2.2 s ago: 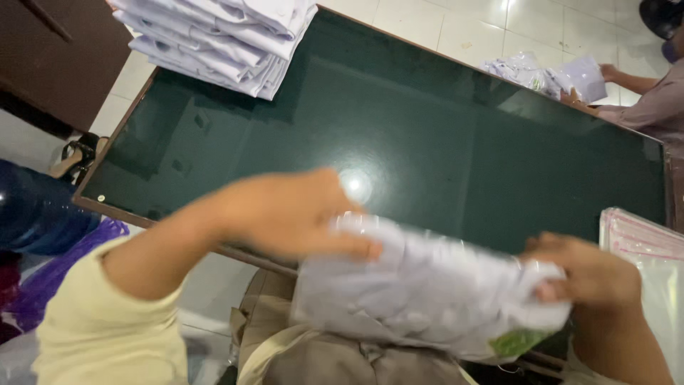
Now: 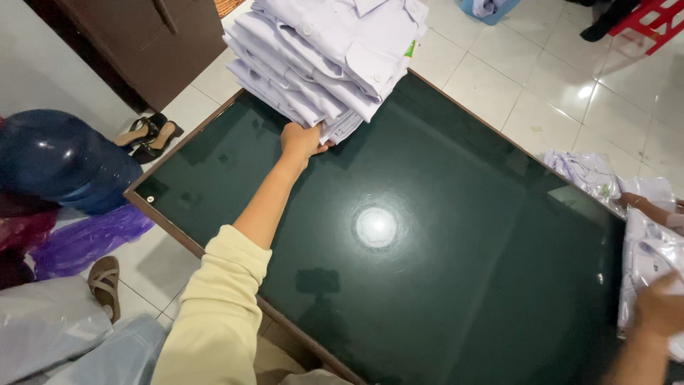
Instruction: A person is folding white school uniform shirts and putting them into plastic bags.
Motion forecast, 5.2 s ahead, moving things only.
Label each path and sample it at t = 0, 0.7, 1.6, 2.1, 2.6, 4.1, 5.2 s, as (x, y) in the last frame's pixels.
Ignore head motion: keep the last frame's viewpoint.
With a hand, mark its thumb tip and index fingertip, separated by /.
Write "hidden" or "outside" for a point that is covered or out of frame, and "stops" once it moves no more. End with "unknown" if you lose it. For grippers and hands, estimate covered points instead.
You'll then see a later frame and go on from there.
stack of folded white shirts: (323, 62) (280, 124) (150, 214) stops
folded white shirt with green badge: (342, 27) (289, 86) (223, 247) (279, 364) (254, 215) (261, 140) (272, 192)
left hand: (324, 128)/(322, 138) (269, 216)/(261, 221) (249, 270)/(300, 254) (223, 276)/(237, 292) (97, 207)/(156, 239) (178, 207)/(114, 176) (92, 145)/(92, 131)

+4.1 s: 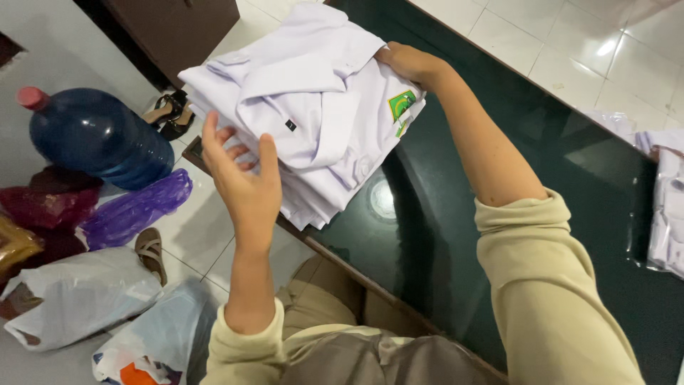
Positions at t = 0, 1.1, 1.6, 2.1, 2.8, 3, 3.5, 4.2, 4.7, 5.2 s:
stack of folded white shirts: (305, 134) (305, 134) (326, 140) (304, 94) (292, 94) stops
folded white shirt with green badge: (310, 96) (338, 135) (327, 126) (297, 74) (282, 71) (282, 71) (282, 71) (288, 77) (372, 222) (496, 247)
left hand: (266, 146)/(211, 120) (172, 101)/(165, 90) (270, 156)/(263, 135) (241, 55)/(233, 44) (265, 34)/(243, 0) (293, 177)/(281, 101) (280, 198)/(287, 148) (269, 147)/(301, 129) (442, 302)/(457, 284) (440, 266)/(436, 266)
right hand: (375, 56)/(377, 66) (444, 200)/(439, 181) (406, 175)/(407, 169) (328, 156)/(348, 153) (343, 187)/(339, 166) (429, 229)/(410, 219) (471, 233)/(451, 219) (476, 232)/(453, 223) (416, 215)/(404, 221) (568, 258)/(576, 249)

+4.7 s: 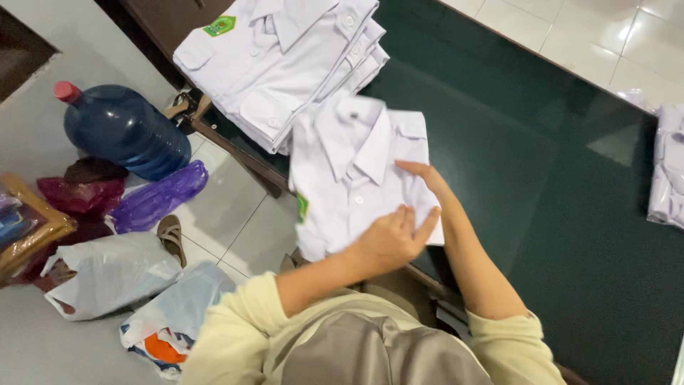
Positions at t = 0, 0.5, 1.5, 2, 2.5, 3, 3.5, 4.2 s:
folded white shirt with green badge: (363, 176) (488, 202) (493, 199) (493, 200) (491, 197) (490, 199) (501, 198) (501, 198)
left hand: (426, 238)/(439, 219) (426, 209)/(423, 212) (436, 170)/(425, 176) (447, 169)/(433, 156) (444, 174)/(446, 156) (444, 177)/(445, 157) (467, 174)/(484, 149) (485, 193)/(492, 159)
right hand: (406, 169)/(397, 179) (557, 204)/(565, 197) (421, 250)/(439, 212) (444, 253)/(458, 220) (563, 246)/(557, 257) (552, 257)/(558, 253) (503, 227)/(531, 203) (508, 204)/(510, 197)

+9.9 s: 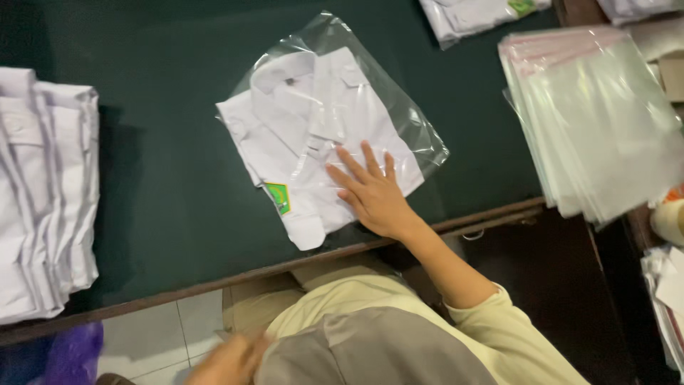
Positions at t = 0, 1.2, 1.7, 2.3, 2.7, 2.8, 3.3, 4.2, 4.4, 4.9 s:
folded white shirt with green badge: (318, 148) (318, 148) (318, 148) (326, 144) (414, 145) (408, 146) (405, 155) (404, 139) (398, 144) (401, 165)
clear plastic bag: (342, 107) (219, 194) (216, 206) (197, 196) (206, 173) (203, 178) (224, 192) stops
left hand: (273, 331)/(275, 324) (298, 267)/(294, 235) (289, 261)/(287, 239) (312, 262)/(278, 216) (282, 236)/(264, 217) (291, 223)/(275, 206) (368, 174)/(337, 175) (388, 169)/(355, 151) (390, 170)/(363, 149) (392, 168)/(368, 159)
right hand: (342, 198)/(329, 174) (321, 222)/(313, 220) (312, 226)/(300, 230) (372, 150)/(397, 138) (453, 106)/(469, 92) (433, 111)/(461, 77) (415, 130)/(456, 102) (418, 158)/(451, 122) (405, 169)/(423, 116) (375, 182)/(399, 134)

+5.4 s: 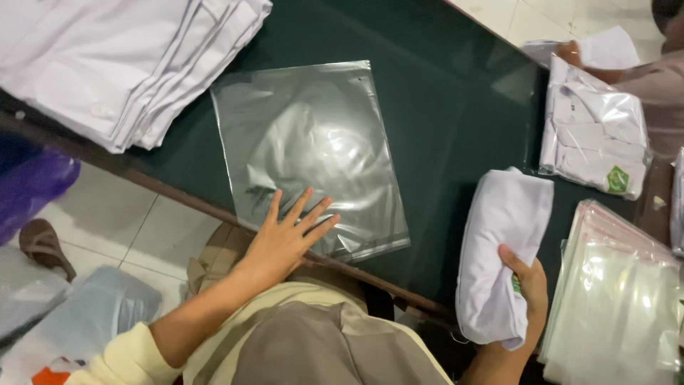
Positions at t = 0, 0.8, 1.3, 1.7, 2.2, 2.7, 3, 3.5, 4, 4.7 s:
folded white shirt with green badge: (502, 257) (501, 259) (484, 278) (423, 255) (425, 262) (428, 241) (432, 233) (477, 246) (515, 234) (529, 243)
clear plastic bag: (310, 160) (328, 137) (353, 134) (343, 135) (339, 139) (364, 135) (413, 134) (505, 191) (540, 216) (542, 224)
left hand: (311, 270)/(341, 221) (354, 231)/(360, 196) (375, 213)/(378, 214) (363, 178)/(371, 178) (386, 211)/(394, 204) (436, 246)/(458, 224) (467, 294)/(491, 283) (468, 274)/(432, 184) (457, 351)/(498, 327) (452, 328)/(493, 340)
right hand: (501, 254)/(506, 245) (502, 260)/(506, 256) (545, 255)/(509, 249) (421, 268)/(423, 235) (415, 272)/(424, 231) (411, 261)/(417, 247) (429, 253)/(438, 241) (469, 256)/(477, 259) (506, 262)/(466, 240) (497, 241)/(471, 213)

